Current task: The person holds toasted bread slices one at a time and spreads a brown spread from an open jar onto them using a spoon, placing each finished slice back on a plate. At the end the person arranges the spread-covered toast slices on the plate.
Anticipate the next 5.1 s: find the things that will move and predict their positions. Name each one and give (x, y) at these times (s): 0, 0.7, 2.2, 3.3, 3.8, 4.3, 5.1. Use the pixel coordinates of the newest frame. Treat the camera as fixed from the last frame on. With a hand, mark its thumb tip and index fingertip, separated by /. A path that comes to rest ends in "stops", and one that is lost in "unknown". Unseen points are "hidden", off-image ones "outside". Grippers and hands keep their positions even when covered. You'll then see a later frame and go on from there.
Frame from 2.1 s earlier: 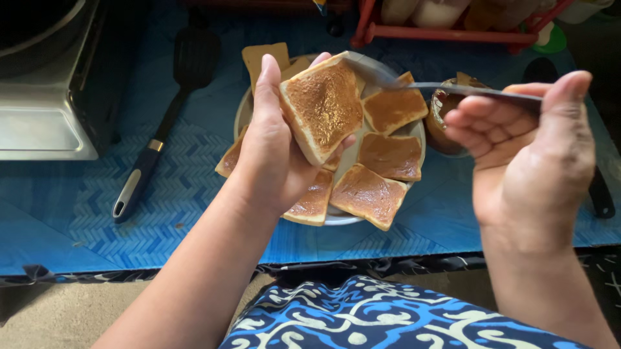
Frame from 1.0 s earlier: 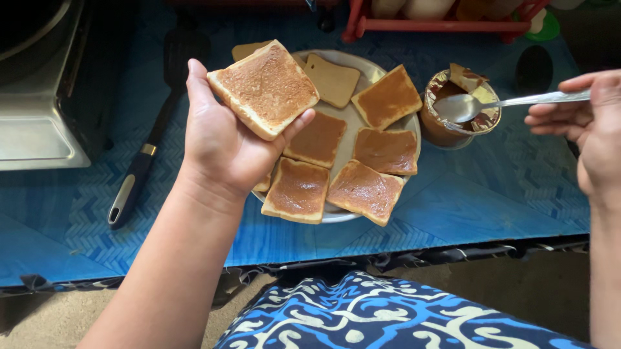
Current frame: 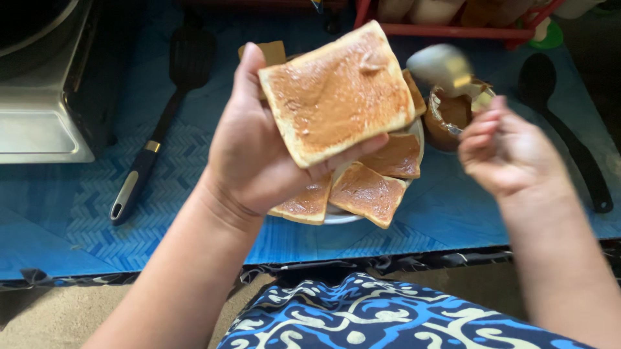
metal spoon: (468, 87) (433, 89) (423, 115) (442, 125) (409, 147) (457, 108) (496, 106)
toast slice with brown spread: (336, 93) (312, 102) (317, 107) (321, 108) (320, 104) (327, 105) (313, 92)
left hand: (248, 47)/(358, 51) (244, 65)/(324, 59) (253, 78)/(320, 63) (262, 84)/(327, 74) (257, 80)/(326, 68) (262, 68)/(345, 68) (243, 54)/(321, 50)
right hand: (504, 90)/(497, 107) (571, 94)/(506, 113) (557, 102)/(490, 133) (569, 127)/(503, 142) (531, 132)/(481, 145) (584, 112)/(534, 122) unknown

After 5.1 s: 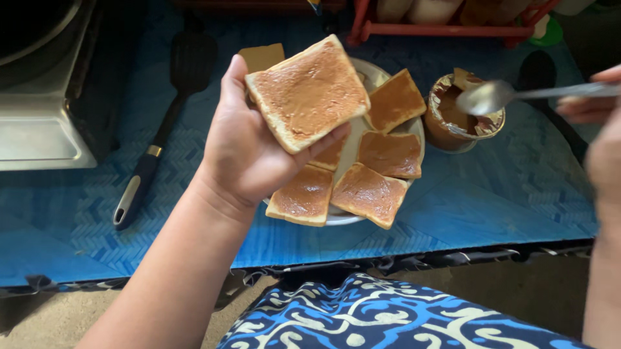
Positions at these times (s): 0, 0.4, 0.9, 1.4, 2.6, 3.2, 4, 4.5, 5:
metal spoon: (492, 103) (509, 103) (539, 82) (450, 98) (395, 122) (474, 76) (506, 94) (506, 98) (548, 87)
toast slice with brown spread: (308, 93) (300, 95) (312, 99) (354, 99) (310, 96) (227, 53) (244, 93) (245, 98) (233, 98)
left hand: (236, 57)/(315, 52) (230, 64)/(301, 55) (245, 66)/(320, 62) (273, 53)/(371, 59) (251, 70)/(320, 61) (148, 19)/(236, 25) (208, 36)/(250, 73) (213, 52)/(250, 73) (191, 62)/(225, 72)

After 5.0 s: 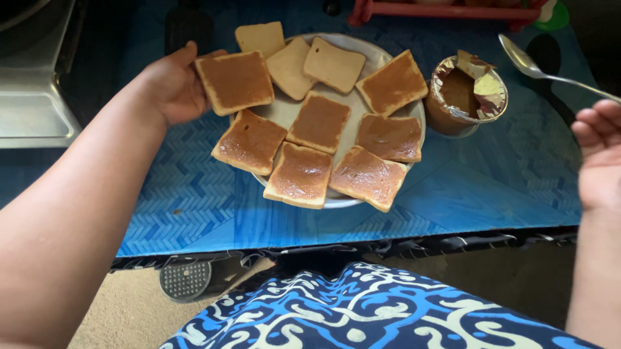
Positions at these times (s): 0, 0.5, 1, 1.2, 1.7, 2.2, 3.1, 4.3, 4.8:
metal spoon: (561, 80) (539, 82) (543, 39) (556, 38) (574, 46) (579, 50) (572, 41) (535, 82) (535, 92)
toast slice with brown spread: (235, 81) (233, 73) (243, 89) (247, 89) (264, 89) stops
square pale bread slice: (260, 39) (260, 39) (260, 39) (260, 39) (260, 39) (277, 33) outside (207, 70) (256, 27)
left hand: (192, 43)/(227, 54) (179, 50)/(216, 56) (215, 51)/(237, 65) (215, 41)/(233, 59) (264, 25)/(251, 35) (286, 58)/(274, 18) outside (170, 62)/(201, 58) (195, 26)/(232, 23)
right hand: outside/(603, 121) (610, 116)/(580, 119) (606, 88)/(585, 90) (620, 91)/(597, 93) outside/(613, 99) outside/(617, 96) outside/(619, 91) (591, 73)/(570, 82) (593, 84)/(572, 93)

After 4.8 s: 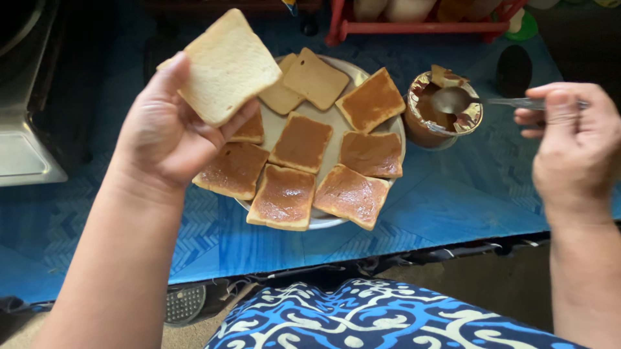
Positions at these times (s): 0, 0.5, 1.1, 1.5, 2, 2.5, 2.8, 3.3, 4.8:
metal spoon: (506, 102) (500, 111) (524, 103) (516, 111) (515, 106) (529, 80) (450, 70) (422, 89) (461, 56)
square pale bread slice: (223, 67) (185, 65) (194, 70) (300, 104) (318, 106) (319, 110) (333, 106) (336, 112) (310, 96)
left hand: (174, 54)/(212, 49) (103, 65)/(183, 44) (120, 66)/(191, 45) (236, 81)/(295, 76) (263, 83)/(319, 82) (266, 82)/(325, 84) (281, 77)/(339, 83) (283, 77)/(349, 83) (240, 60)/(324, 48)
right hand: (557, 94)/(540, 102) (553, 98)/(527, 107) (604, 121)/(569, 121) (598, 117)/(558, 126) (594, 111)/(554, 119) (619, 93)/(576, 100) (556, 47)/(518, 73) (498, 65)/(475, 93) (511, 66)/(494, 78)

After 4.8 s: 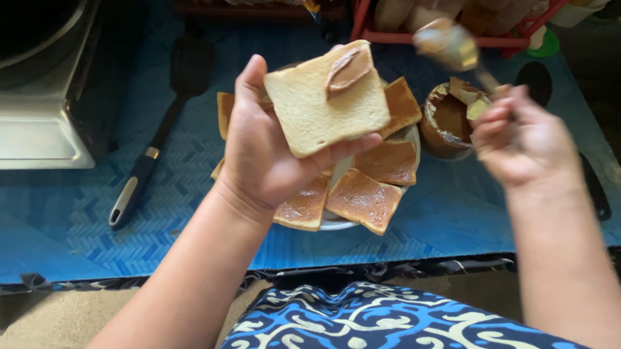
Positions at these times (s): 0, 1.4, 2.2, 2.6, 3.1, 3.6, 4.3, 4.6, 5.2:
metal spoon: (475, 66) (400, 105) (383, 133) (383, 117) (387, 121) (392, 117) (430, 113) (459, 73) (423, 102)
square pale bread slice: (327, 98) (321, 108) (305, 100) (315, 107) (322, 116) (313, 106) (299, 103) (298, 96) (336, 92)
left hand: (260, 60)/(343, 52) (267, 73)/(323, 62) (254, 74)/(319, 64) (261, 78)/(326, 75) (268, 79)/(340, 87) (257, 72)/(329, 74) (233, 61)/(320, 66) (229, 56)/(318, 59) (257, 55)/(349, 56)
right hand: (525, 78)/(507, 89) (508, 109)/(458, 115) (504, 123)/(453, 131) (488, 117)/(442, 122) (494, 87)/(454, 116) (504, 90)/(463, 107) (513, 93)/(498, 117) (556, 78)/(533, 97) (469, 106)/(456, 116)

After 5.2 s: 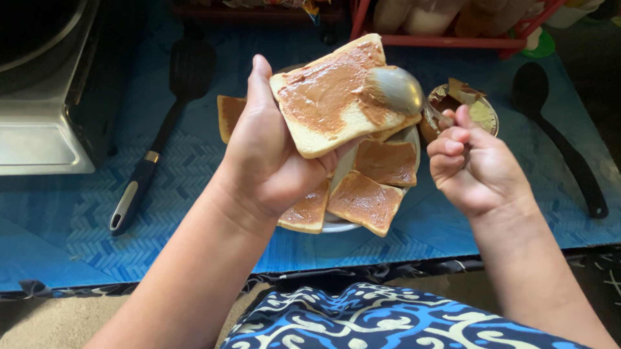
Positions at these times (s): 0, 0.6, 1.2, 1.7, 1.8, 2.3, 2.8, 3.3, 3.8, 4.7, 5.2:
metal spoon: (423, 105) (431, 95) (426, 98) (536, 102) (534, 111) (517, 124) (470, 96) (436, 96) (454, 71) (401, 125) (402, 127)
square pale bread slice: (336, 96) (314, 91) (316, 101) (291, 100) (290, 100) (278, 99) (319, 100) (338, 103) (325, 104) (314, 108) (311, 100)
left hand: (257, 61)/(348, 61) (243, 54)/(332, 48) (250, 64)/(332, 58) (226, 69)/(304, 63) (224, 69)/(303, 63) (209, 71)/(289, 63) (242, 61)/(335, 61) (255, 62)/(351, 65) (250, 71)/(340, 69) (248, 79)/(326, 74) (241, 78)/(321, 65)
right hand: (469, 108)/(456, 118) (574, 103)/(509, 123) (558, 101)/(490, 125) (612, 98)/(564, 107) (589, 103)/(560, 108) (581, 120)/(546, 124) (560, 86)/(528, 108) (490, 96)/(478, 112) (588, 68)/(526, 91) (511, 100)/(462, 122) (511, 114)/(462, 129)

